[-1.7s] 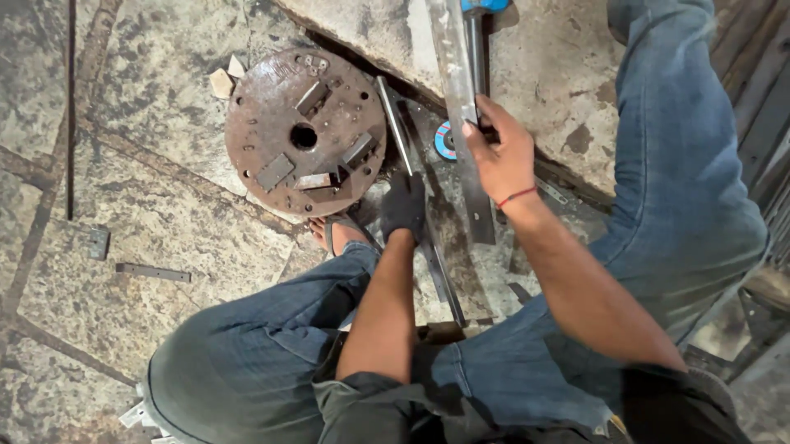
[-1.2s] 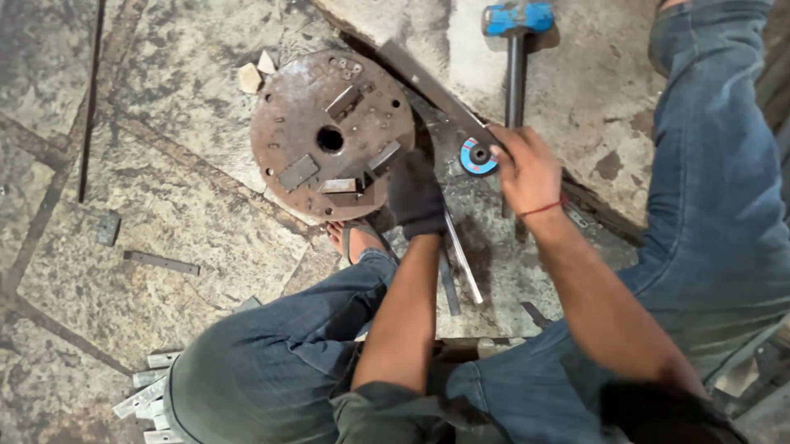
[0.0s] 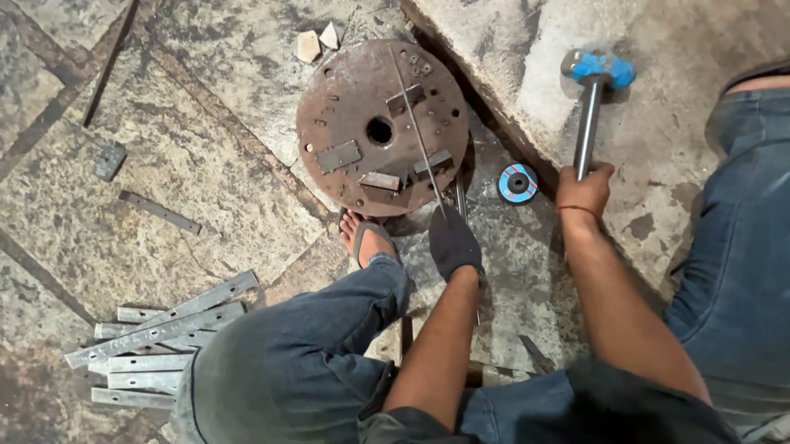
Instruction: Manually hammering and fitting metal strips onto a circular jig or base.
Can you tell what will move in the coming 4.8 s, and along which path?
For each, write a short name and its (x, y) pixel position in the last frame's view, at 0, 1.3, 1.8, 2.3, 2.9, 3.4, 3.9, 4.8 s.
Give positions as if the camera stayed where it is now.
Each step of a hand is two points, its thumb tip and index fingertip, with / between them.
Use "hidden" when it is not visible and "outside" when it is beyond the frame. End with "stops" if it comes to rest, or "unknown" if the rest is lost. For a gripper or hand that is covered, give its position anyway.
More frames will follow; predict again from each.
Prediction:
flat steel strip with holes: (417, 136) (414, 121) (438, 132) (427, 135) (425, 133) (430, 147) (431, 143) (414, 120)
blue-headed hammer: (588, 130) (452, 172) (454, 164) (453, 167) (432, 155) (428, 172) (436, 179) (534, 185)
left hand: (449, 206)/(448, 210) (466, 198)/(465, 215) (472, 202)/(468, 219) (469, 206)/(468, 227) (461, 191)/(456, 201) (473, 207)/(478, 213) (472, 203)/(474, 220) (443, 188)/(440, 203)
right hand: (571, 165)/(592, 165) (473, 219)/(478, 227) (473, 204)/(483, 202) (471, 200)/(487, 206) (453, 184)/(468, 191) (458, 201)/(471, 200) (471, 206)/(481, 203) (524, 208)/(532, 213)

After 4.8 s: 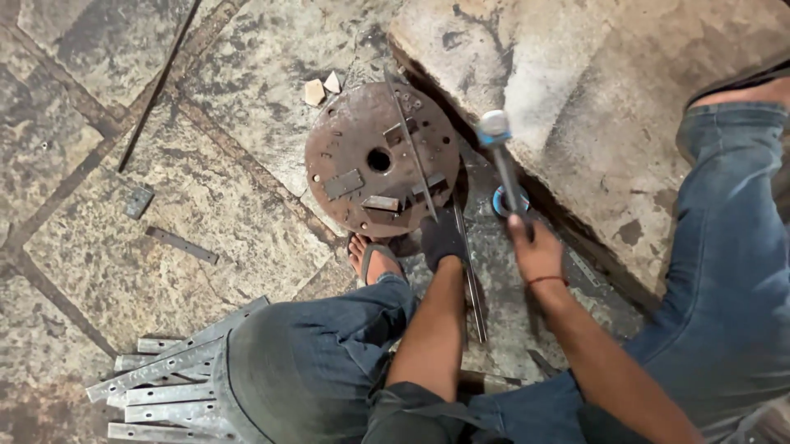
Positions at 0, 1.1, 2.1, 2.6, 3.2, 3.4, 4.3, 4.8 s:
flat steel strip with holes: (412, 148) (414, 143) (504, 188) (517, 168) (557, 145) (575, 141) (587, 138) (590, 140)
blue-headed hammer: (509, 183) (568, 181) (613, 132) stops
long square steel bar: (468, 261) (468, 261) (468, 261) (511, 245) (600, 247) (656, 181) (744, 184) (722, 186)
left hand: (440, 207)/(438, 222) (447, 206)/(439, 219) (508, 249)/(514, 232) (469, 258)/(453, 255) (493, 213)/(485, 215) (509, 179)/(508, 158) (542, 178)/(542, 153) (539, 176)/(537, 150)
right hand: (513, 220)/(522, 226) (561, 202)/(583, 198) (509, 200)/(503, 203) (517, 209)/(526, 204) (549, 194)/(555, 193) (564, 193)/(567, 197) (574, 190)/(574, 193) (579, 188)/(578, 191)

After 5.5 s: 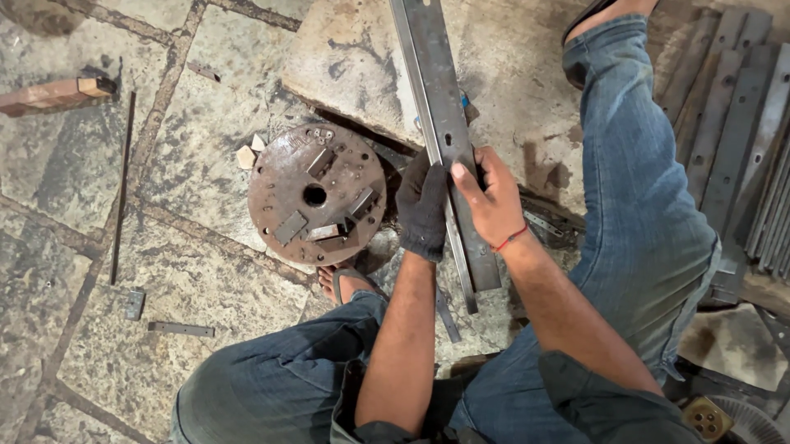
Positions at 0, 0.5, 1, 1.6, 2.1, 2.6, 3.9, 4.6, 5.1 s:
flat steel strip with holes: (448, 123) (447, 128) (449, 124) (485, 120) (440, 132) (444, 133) stops
long square steel bar: (432, 148) (432, 152) (433, 149) (405, 146) (421, 150) (427, 154) (429, 156) (428, 158) (435, 153)
left hand: (438, 169)/(432, 149) (437, 169)/(432, 148) (437, 169)/(434, 149) (415, 163)/(413, 140) (425, 168)/(423, 151) (430, 171)/(425, 152) (429, 168)/(429, 152) (430, 172)/(426, 154) (439, 171)/(427, 146)
right hand: (456, 167)/(462, 167) (455, 168)/(465, 172) (456, 169)/(466, 171) (506, 143)/(490, 130) (447, 173)/(456, 150) (450, 171)/(455, 150) (457, 168)/(457, 150) (452, 175)/(457, 154) (449, 175)/(459, 158)

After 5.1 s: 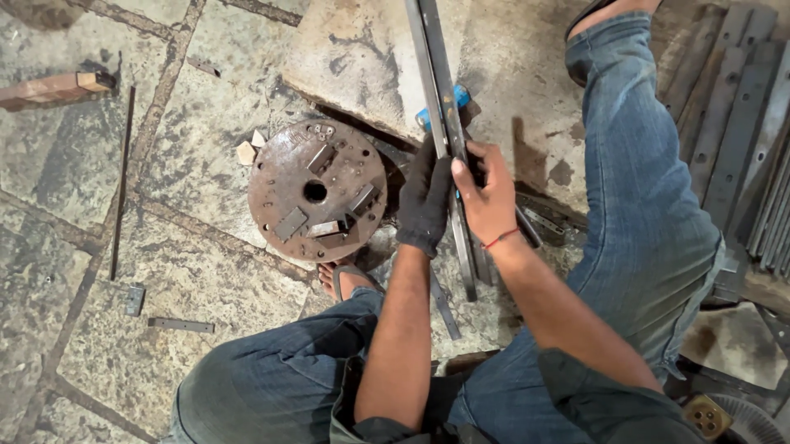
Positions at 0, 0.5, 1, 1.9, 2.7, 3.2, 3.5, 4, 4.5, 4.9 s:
flat steel strip with holes: (454, 126) (451, 131) (457, 141) (459, 143) (463, 140) (461, 145) (461, 149) stops
long square steel bar: (441, 143) (446, 146) (444, 157) (445, 158) (449, 156) (448, 161) (449, 164) (448, 163) (445, 162) (430, 176)
left hand: (445, 162)/(433, 136) (451, 160)/(440, 130) (447, 160)/(441, 134) (449, 163)/(442, 136) (459, 161)/(450, 134) (454, 161)/(451, 137) (452, 161)/(448, 135) (452, 162)/(446, 136) (453, 164)/(446, 139) (441, 196)/(428, 184)
right hand: (455, 165)/(465, 149) (462, 160)/(463, 149) (468, 159)/(466, 147) (469, 160)/(469, 151) (472, 159)/(472, 150) (470, 160)/(470, 150) (468, 159)/(468, 150) (468, 160)/(467, 149) (467, 163)/(467, 150) (460, 170)/(466, 155)

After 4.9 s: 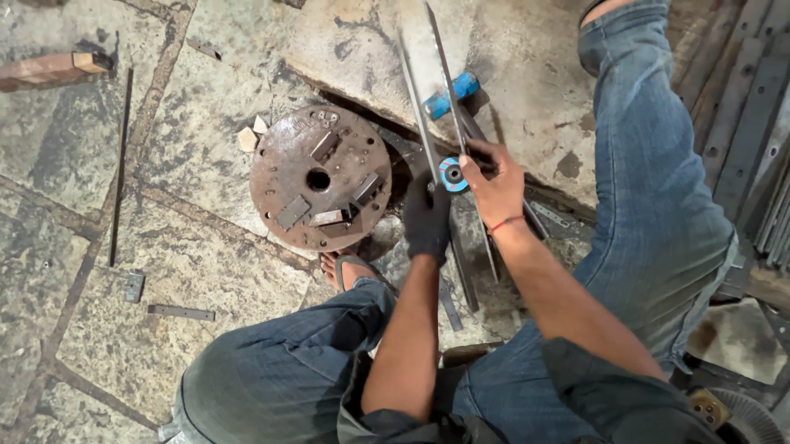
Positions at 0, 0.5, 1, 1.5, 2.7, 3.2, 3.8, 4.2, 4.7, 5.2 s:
flat steel strip with holes: (460, 138) (457, 136) (444, 132) (435, 112) (463, 99) (465, 98) (474, 104) (473, 55) (478, 48) (474, 56)
blue-headed hammer: (479, 142) (479, 142) (482, 130) (489, 143) (503, 154) (483, 23) (472, 25) (477, 77) (474, 107) (479, 119)
long square steel bar: (433, 166) (437, 210) (468, 217) stops
left hand: (442, 185)/(429, 172) (443, 230)/(429, 226) (436, 184)/(454, 202) (432, 164)/(456, 176) (471, 155)/(481, 163) (467, 182)/(467, 185) (470, 177)/(472, 190) (466, 150)/(465, 160) (472, 130)/(466, 149) (470, 140)/(465, 151)
right hand: (463, 160)/(470, 144) (451, 166)/(465, 145) (480, 164)/(502, 142) (488, 176)/(504, 180) (502, 187)/(518, 190) (514, 87)/(502, 120) (485, 51)/(482, 91) (500, 120)/(499, 150) (498, 149)/(495, 178) (503, 156)/(500, 186)

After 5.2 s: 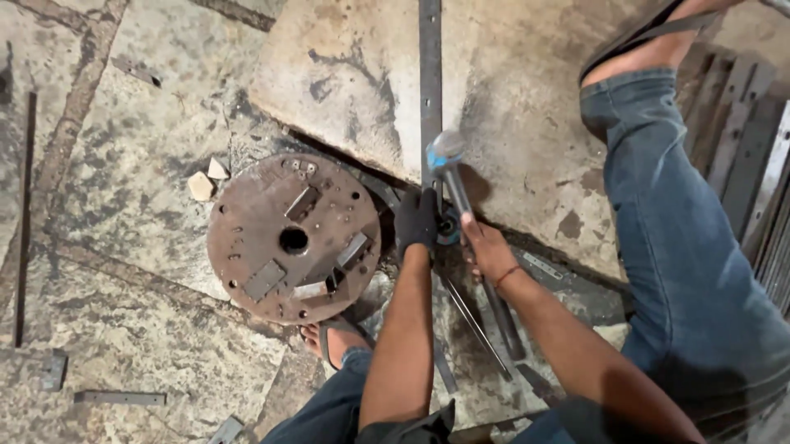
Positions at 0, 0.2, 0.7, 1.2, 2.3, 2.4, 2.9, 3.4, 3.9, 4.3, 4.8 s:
flat steel strip with holes: (431, 101) (428, 99) (423, 113) (426, 98) (416, 148) (415, 147) (411, 147) (416, 129) (424, 113) (419, 122) (407, 138)
blue-headed hammer: (463, 207) (466, 206) (490, 199) (483, 197) (476, 131) (455, 111) (487, 165) (478, 180) (474, 174) (475, 167) (497, 178)
left hand: (430, 190)/(423, 197) (426, 194)/(422, 207) (425, 202)/(439, 218) (424, 179)/(449, 194) (421, 248)/(426, 262) (421, 246)/(425, 262) (402, 242)/(428, 247) (428, 194)/(456, 212) (430, 162)/(461, 172) (433, 169)/(464, 186) (405, 205)/(440, 212)
right hand: (470, 215)/(466, 243) (467, 218)/(463, 241) (479, 218)/(498, 214) (472, 226)/(494, 226) (466, 173)/(465, 192) (448, 152)/(454, 165) (475, 189)/(487, 190) (474, 222)/(485, 218) (468, 224)/(475, 210) (470, 221)/(479, 212) (488, 208)/(502, 211)

